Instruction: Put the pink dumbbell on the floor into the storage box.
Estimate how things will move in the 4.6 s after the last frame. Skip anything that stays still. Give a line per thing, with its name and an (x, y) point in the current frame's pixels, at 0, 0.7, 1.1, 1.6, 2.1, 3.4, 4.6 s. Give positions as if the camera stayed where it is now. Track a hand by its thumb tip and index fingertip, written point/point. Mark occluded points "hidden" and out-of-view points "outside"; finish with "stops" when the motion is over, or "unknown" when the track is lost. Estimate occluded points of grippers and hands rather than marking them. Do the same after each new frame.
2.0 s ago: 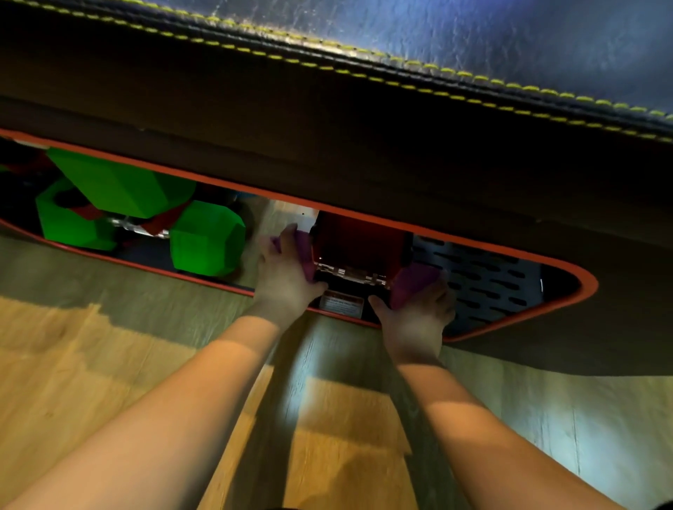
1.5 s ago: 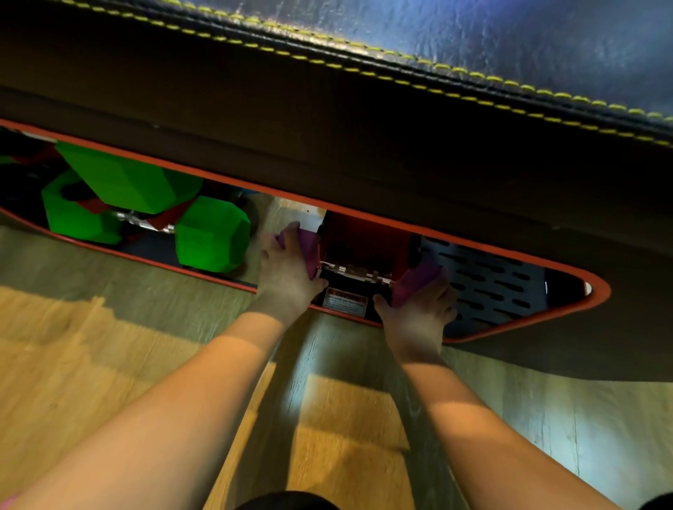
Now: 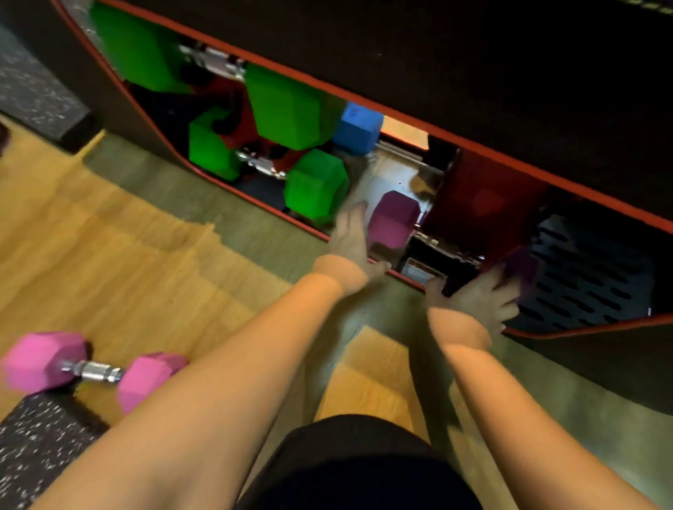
magenta-pink hex dumbbell: (97, 371) (97, 371) (102, 369) (175, 355) (217, 353) (387, 338) (383, 338)
left hand: (385, 267)/(359, 206) (137, 377)/(95, 348) (170, 410)/(123, 379) (236, 384)/(207, 356) (175, 337)/(127, 332) (362, 311)/(328, 297) (331, 284)/(330, 290)
right hand: (434, 281)/(501, 270) (167, 381)/(181, 336) (147, 415)/(148, 372) (182, 354)/(203, 345) (226, 382)/(242, 343) (406, 361)/(453, 352) (459, 354)/(441, 360)

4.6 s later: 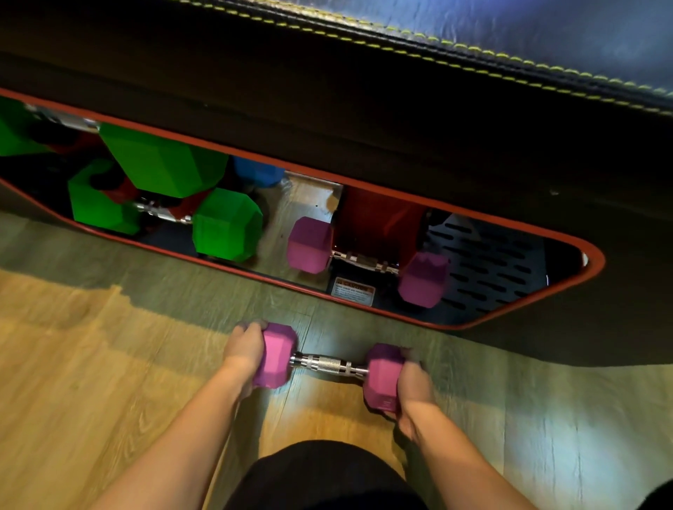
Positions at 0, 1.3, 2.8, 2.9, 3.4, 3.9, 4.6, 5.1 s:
magenta-pink hex dumbbell: (328, 365) hidden (385, 208) stops

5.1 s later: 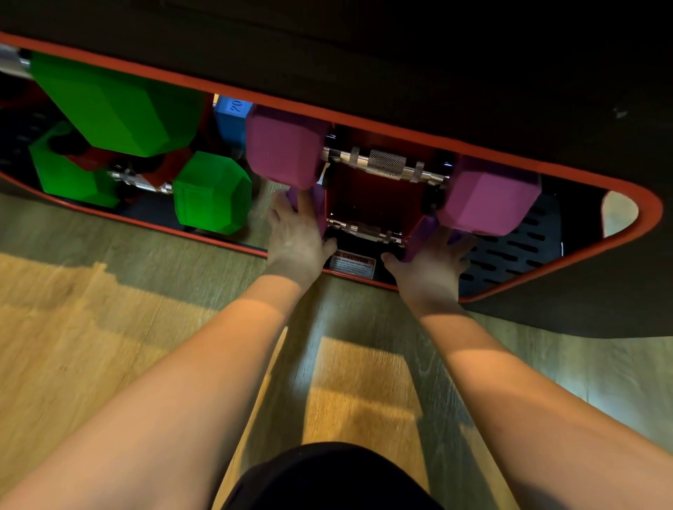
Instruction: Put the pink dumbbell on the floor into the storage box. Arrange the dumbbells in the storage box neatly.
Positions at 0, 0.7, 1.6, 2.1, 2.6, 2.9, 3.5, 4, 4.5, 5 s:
left hand: (334, 237)/(300, 187) (350, 176)/(233, 117) (336, 174)/(254, 126) (334, 175)/(254, 126) (338, 187)/(239, 148) (254, 99)/(111, 8) unknown
right hand: (387, 253)/(443, 223) (416, 199)/(530, 180) (422, 202)/(521, 179) (422, 202)/(523, 183) (410, 216)/(524, 219) (504, 298)/(579, 217) unknown

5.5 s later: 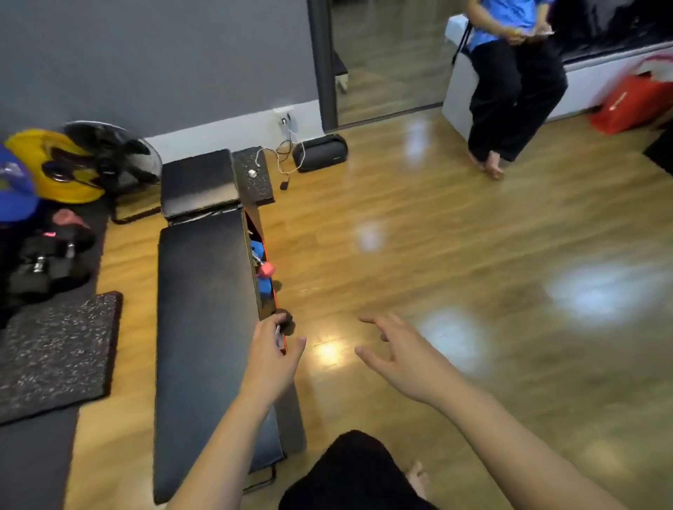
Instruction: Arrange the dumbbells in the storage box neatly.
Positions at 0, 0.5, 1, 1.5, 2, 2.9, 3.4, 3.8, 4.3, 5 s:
small light pink dumbbell: (260, 262) (260, 262) (260, 262) (260, 262) (260, 262) (260, 262) (254, 257) (253, 256) (250, 255) (246, 261)
left hand: (305, 331)/(289, 312) (327, 273)/(306, 268) (351, 187)/(328, 190) (376, 187)/(356, 199) (314, 167)/(297, 175) (279, 250)/(271, 254) (274, 262)/(263, 275) (271, 267)/(259, 274) (260, 269)/(249, 277) (252, 264)/(259, 284)
right hand: (356, 344)/(356, 311) (366, 241)/(351, 225) (377, 160)/(360, 154) (375, 162)/(354, 165) (311, 142)/(296, 145) (273, 243)/(270, 245) (265, 260)/(265, 259) (263, 265)/(264, 264) (258, 264)/(255, 265) (251, 252)/(245, 238)

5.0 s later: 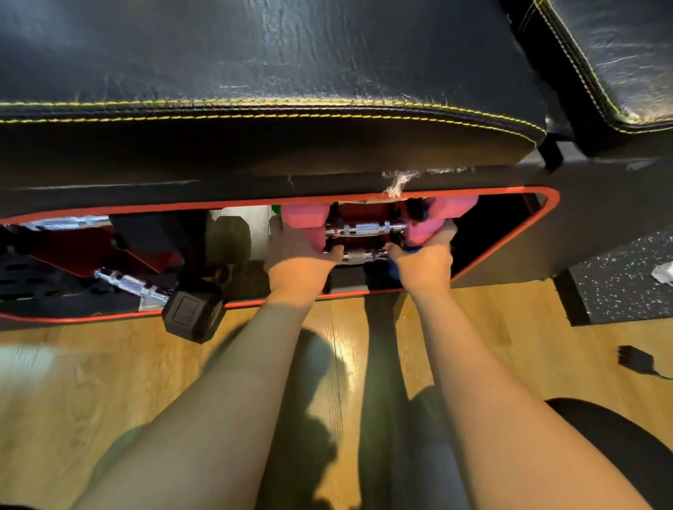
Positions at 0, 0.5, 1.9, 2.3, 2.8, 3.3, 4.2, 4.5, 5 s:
small light pink dumbbell: (366, 229) (364, 229) (380, 227) stops
black hex dumbbell: (131, 285) (131, 285) (134, 287) (138, 285) (131, 278) (135, 272) stops
left hand: (345, 241)/(305, 263) (346, 244)/(296, 242) (134, 291)/(142, 311) (165, 294)/(180, 303) (154, 286)/(174, 293) (122, 291)/(57, 300) (122, 282)/(45, 261) stops
right hand: (388, 243)/(438, 230) (393, 243)/(437, 233) (167, 307)/(210, 302) (170, 294)/(216, 292) (169, 270)/(220, 259) (194, 258)/(218, 264) (174, 286)/(212, 246) stops

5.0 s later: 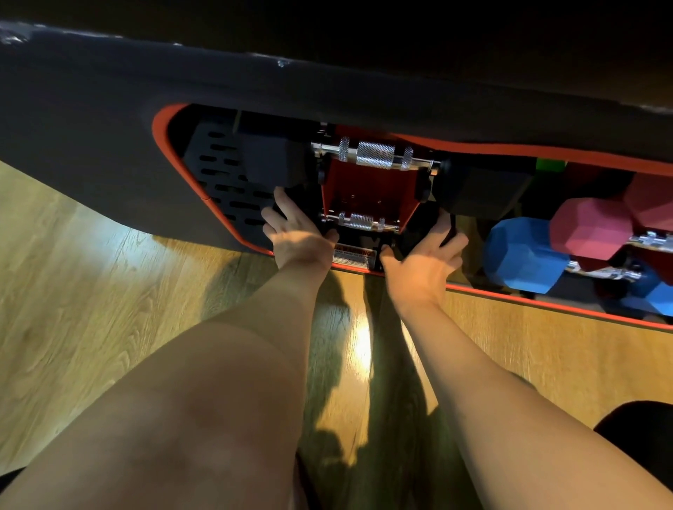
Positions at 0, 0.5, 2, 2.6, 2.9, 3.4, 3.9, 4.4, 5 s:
left hand: (335, 229)/(275, 189) (345, 232)/(277, 185) (629, 250)/(595, 291) outside outside outside/(632, 205) (537, 280)/(493, 247) (541, 285)/(487, 270) (548, 276)/(483, 266)
right hand: (389, 247)/(441, 214) (387, 248)/(446, 210) outside outside outside outside (629, 307)/outside (621, 291)/outside (619, 291)/outside

